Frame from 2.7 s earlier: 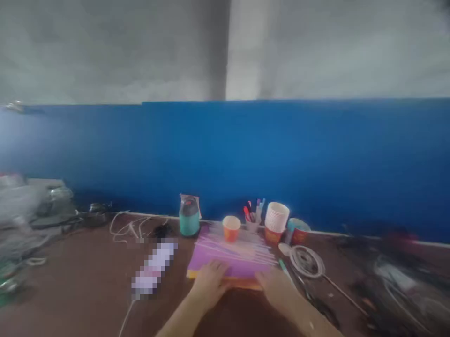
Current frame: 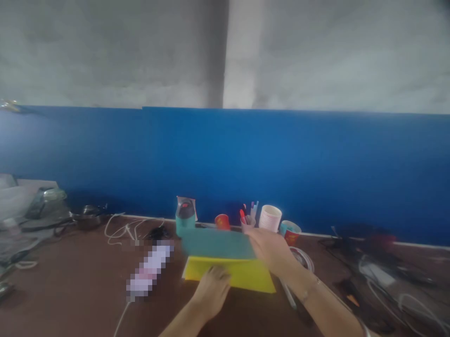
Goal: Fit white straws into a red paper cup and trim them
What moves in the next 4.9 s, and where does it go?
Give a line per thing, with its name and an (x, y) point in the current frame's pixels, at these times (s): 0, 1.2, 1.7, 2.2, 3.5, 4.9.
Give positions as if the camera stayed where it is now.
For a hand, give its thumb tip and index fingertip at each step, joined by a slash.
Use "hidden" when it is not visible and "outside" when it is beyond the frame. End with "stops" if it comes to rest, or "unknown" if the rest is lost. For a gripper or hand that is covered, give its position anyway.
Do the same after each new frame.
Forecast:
red paper cup: (223, 224) (223, 224) (223, 224) hidden (244, 260) (224, 243)
purple sheet: (219, 242) (228, 249) (229, 264) (231, 276) stops
long wooden stick: (332, 292) (332, 292) (332, 292) (332, 292) (332, 292) (293, 261)
black glue gun: (357, 301) (357, 301) (357, 301) (357, 301) hidden (336, 274)
left hand: (227, 284)/(234, 282) (227, 287)/(230, 267) (226, 266)/(224, 261) unknown
right hand: (252, 237)/(244, 235) (253, 279)/(241, 269) unknown

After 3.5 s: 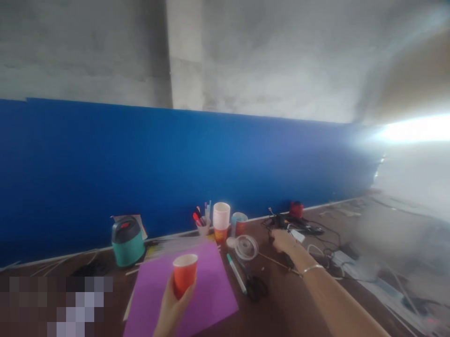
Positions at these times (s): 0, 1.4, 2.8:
red paper cup: (185, 274) (167, 263) (174, 257)
long wooden stick: (280, 264) (238, 254) (192, 286)
left hand: (194, 282)/(185, 271) (175, 267)/(176, 265) (177, 253)/(184, 256)

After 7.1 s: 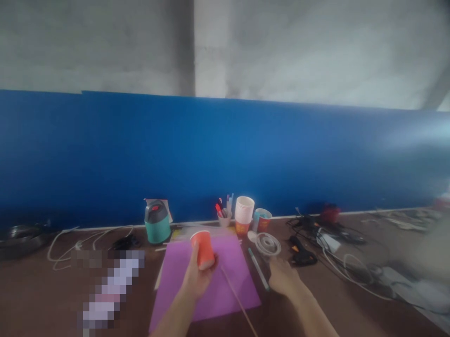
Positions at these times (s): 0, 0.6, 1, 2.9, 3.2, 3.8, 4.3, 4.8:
red paper cup: (203, 249) (199, 250) (199, 251) (213, 255) (193, 246) (200, 248) (216, 251) (212, 253)
long wooden stick: (238, 300) (238, 300) (238, 300) (238, 300) (238, 300) (252, 303) (244, 282) (263, 277)
black scissors: (274, 273) (246, 273) (233, 279) (235, 296) (252, 291) (284, 281) stops
left hand: (200, 244)/(206, 246) (196, 243)/(202, 245) (197, 243)/(207, 248) (211, 246)/(217, 255) (188, 240)/(195, 240) (202, 244)/(203, 244) (217, 248)/(224, 249) (213, 253)/(217, 250)
right hand: (280, 278)/(271, 264) (254, 285)/(238, 267) (232, 289)/(221, 279) (218, 275)/(221, 287) (241, 272)/(243, 283) (250, 285)/(242, 273) (224, 267)/(226, 251) (236, 257)/(229, 255)

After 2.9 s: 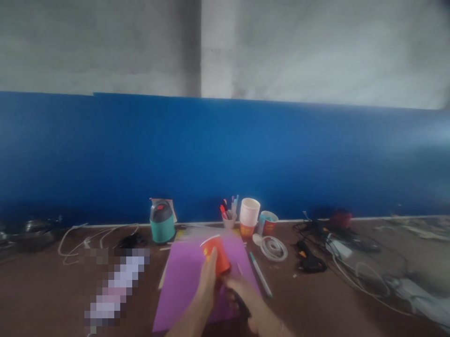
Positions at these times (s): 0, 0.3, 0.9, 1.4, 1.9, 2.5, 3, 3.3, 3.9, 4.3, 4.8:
red paper cup: (217, 256) (197, 246) (204, 248) (220, 252) (216, 254) (215, 259) (213, 259) stops
long wooden stick: (245, 287) (245, 287) (257, 308) (250, 286) (269, 282) (270, 278) (257, 294) (263, 302) (261, 298) (261, 277) (261, 274)
black scissors: (238, 300) (256, 295) (291, 286) stops
left hand: (214, 246)/(221, 256) (192, 240)/(198, 240) (206, 244)/(207, 244) (220, 249)/(228, 251) (216, 254)/(220, 251) (222, 256)/(221, 254) (219, 254)/(217, 254) (213, 250)/(215, 253) unknown
right hand: (221, 276)/(225, 289) (245, 274)/(247, 286) (253, 288)/(246, 276) (228, 268)/(230, 253) (240, 259)/(233, 257) (241, 264)/(233, 266) (244, 275)/(234, 275) (272, 271)/(263, 269) (251, 285)/(240, 278) (240, 267)/(232, 270) (242, 266)/(235, 271)

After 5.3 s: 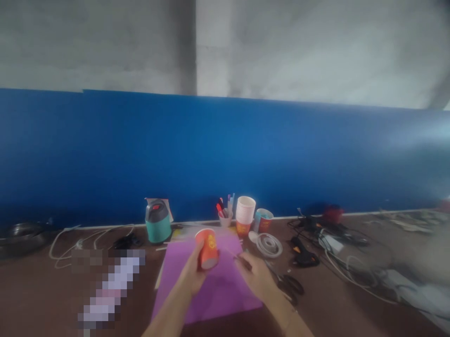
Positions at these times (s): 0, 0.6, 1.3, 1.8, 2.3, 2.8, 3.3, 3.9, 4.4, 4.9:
red paper cup: (207, 249) (209, 258) (215, 256) (217, 255) (211, 255) (212, 257) (212, 255) (215, 260) (212, 258) (226, 267)
long wooden stick: (257, 273) (258, 271) (261, 266) (263, 265) (261, 266) (262, 268) (263, 272) (264, 279) (259, 276) (265, 279)
left hand: (205, 240)/(209, 242) (214, 252)/(215, 252) (225, 264)/(218, 249) (224, 266)/(219, 247) (210, 252)/(215, 257) (214, 255)/(218, 257) (219, 259)/(218, 259) (222, 263)/(221, 261) (215, 257)/(218, 256) (228, 268)/(225, 246)
right hand: (237, 259)/(236, 267) (237, 262)/(234, 267) (241, 259)/(238, 263) (244, 258)/(240, 262) (241, 258)/(237, 261) (241, 260)/(237, 264) (242, 261)/(241, 273) (241, 264)/(241, 278) (240, 262)/(236, 258) (236, 263)/(233, 268)

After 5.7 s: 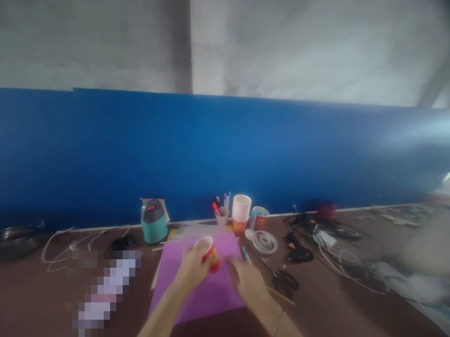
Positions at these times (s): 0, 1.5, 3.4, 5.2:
long wooden stick: (257, 281) (243, 287) (242, 285) (235, 298)
left hand: (211, 255)/(214, 254) (208, 261)/(215, 264) (200, 257)/(207, 262) (199, 259)/(206, 264)
right hand: (230, 263)/(223, 263) (225, 271)/(216, 267) (215, 263)/(209, 266) (213, 265)/(208, 269)

